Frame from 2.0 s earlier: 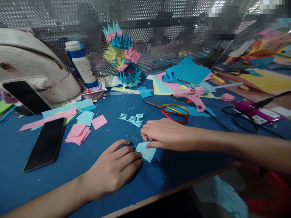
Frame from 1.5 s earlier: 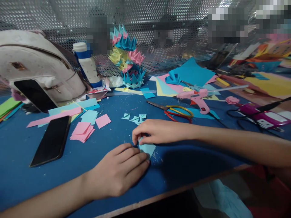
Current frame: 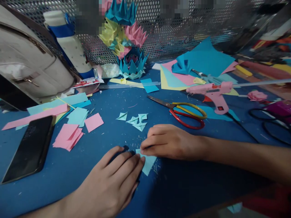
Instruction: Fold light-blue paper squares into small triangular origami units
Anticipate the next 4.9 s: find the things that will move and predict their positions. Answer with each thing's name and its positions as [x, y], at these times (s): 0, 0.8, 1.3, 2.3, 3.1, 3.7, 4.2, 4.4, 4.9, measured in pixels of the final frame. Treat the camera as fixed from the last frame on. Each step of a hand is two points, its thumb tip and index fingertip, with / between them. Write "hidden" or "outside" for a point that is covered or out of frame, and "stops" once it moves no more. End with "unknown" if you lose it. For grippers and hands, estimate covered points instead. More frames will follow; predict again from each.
small light-blue origami paper: [147, 161] [146, 162] [147, 162] [147, 164] [147, 162] [146, 163] [147, 166] [146, 167] [146, 169]
left hand: [139, 177]/[146, 161] [137, 176]/[145, 160] [134, 177]/[145, 158] [133, 177]/[146, 161] [133, 179]/[147, 161] [131, 188]/[145, 175] [133, 195]/[147, 182] [134, 199]/[148, 184] [136, 215]/[149, 198]
right hand: [150, 152]/[143, 154] [146, 155]/[139, 151] [153, 156]/[144, 151] [153, 162]/[142, 155] [155, 153]/[144, 148] [145, 153]/[146, 151] [144, 157]/[142, 150] [144, 157]/[142, 152] [146, 156]/[143, 154]

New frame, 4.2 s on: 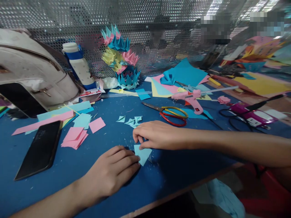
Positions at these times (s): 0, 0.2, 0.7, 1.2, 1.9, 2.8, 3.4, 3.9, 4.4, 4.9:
small light-blue origami paper: [143, 154] [142, 154] [142, 155] [142, 154] [141, 149] [140, 154] [140, 154] [140, 151] [137, 152] [136, 152]
left hand: [133, 171]/[143, 165] [134, 173]/[144, 166] [136, 181]/[145, 175] [131, 168]/[143, 158] [132, 162]/[142, 153] [128, 157]/[137, 157] [129, 168]/[137, 162] [134, 162]/[138, 158] [135, 166]/[139, 161] [135, 170]/[140, 160]
right hand: [140, 148]/[138, 144] [140, 149]/[139, 145] [142, 148]/[139, 146] [135, 146]/[132, 148] [143, 140]/[142, 141] [141, 150]/[139, 145] [153, 166]/[151, 166] [148, 157]/[147, 156] [139, 155]/[141, 153] [137, 151]/[141, 151]

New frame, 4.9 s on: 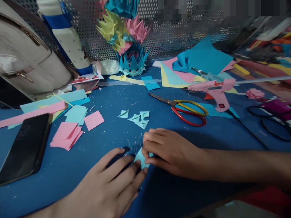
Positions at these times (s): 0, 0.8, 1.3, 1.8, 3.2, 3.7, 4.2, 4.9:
small light-blue origami paper: [142, 159] [145, 156] [147, 158] [149, 158] [147, 157] [146, 160] stops
left hand: [141, 186]/[148, 171] [141, 188]/[149, 173] [141, 190]/[149, 171] [140, 191]/[149, 172] [139, 192]/[149, 172] [140, 194]/[149, 172] [140, 191]/[149, 172] [141, 191]/[149, 172]
right hand: [144, 159]/[148, 158] [159, 164]/[147, 166] [160, 152]/[147, 155] [175, 133]/[142, 128] [152, 154]/[136, 149] [149, 156]/[134, 153] [153, 155]/[152, 152] [157, 162]/[150, 160]

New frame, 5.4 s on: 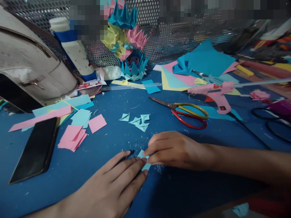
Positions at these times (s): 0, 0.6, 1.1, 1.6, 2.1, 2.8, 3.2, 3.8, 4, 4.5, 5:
left hand: [139, 193]/[148, 175] [138, 197]/[148, 174] [134, 198]/[148, 177] [136, 198]/[149, 180] [141, 198]/[149, 177] [137, 189]/[146, 173] [128, 172]/[143, 161] [131, 184]/[143, 175] [133, 185]/[146, 172] [136, 184]/[149, 167] [136, 179]/[146, 162]
right hand: [154, 165]/[148, 163] [155, 165]/[143, 153] [166, 179]/[158, 170] [155, 178]/[149, 166] [153, 172]/[142, 157] [160, 171]/[147, 162] [150, 159]/[151, 166] [150, 166]/[160, 160] [153, 154]/[152, 153] [149, 148]/[147, 147] [153, 152]/[149, 152]

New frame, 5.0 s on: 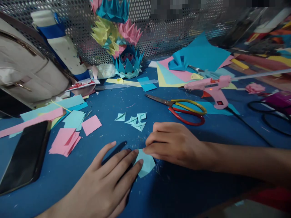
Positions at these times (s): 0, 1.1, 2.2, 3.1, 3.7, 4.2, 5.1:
small light-blue origami paper: [145, 163] [146, 163] [146, 164] [153, 171] [153, 168] stops
left hand: [134, 182]/[143, 163] [137, 185]/[146, 159] [137, 183]/[143, 162] [141, 206]/[149, 187] [137, 198]/[147, 185] [137, 186]/[149, 171] [138, 184]/[147, 168]
right hand: [150, 152]/[146, 152] [153, 152]/[158, 154] [149, 154]/[152, 150] [149, 160]/[153, 156] [151, 159]/[154, 155] [149, 153]/[147, 153] [150, 151]/[154, 157]

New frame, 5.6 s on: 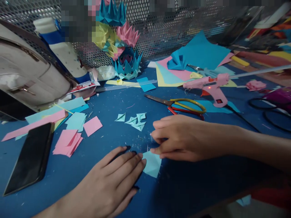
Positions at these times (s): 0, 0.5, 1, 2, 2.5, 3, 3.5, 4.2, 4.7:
left hand: [140, 187]/[148, 163] [155, 204]/[153, 159] [160, 216]/[162, 169] [161, 213]/[160, 166] [151, 180]/[160, 165] unknown
right hand: [158, 155]/[171, 155] [159, 156]/[158, 157] [157, 156]/[158, 156] [152, 155]/[152, 151] [174, 169]/[161, 163] [165, 156]/[161, 154] [166, 163]/[160, 159] [161, 167]/[156, 161] [163, 158]/[153, 152]

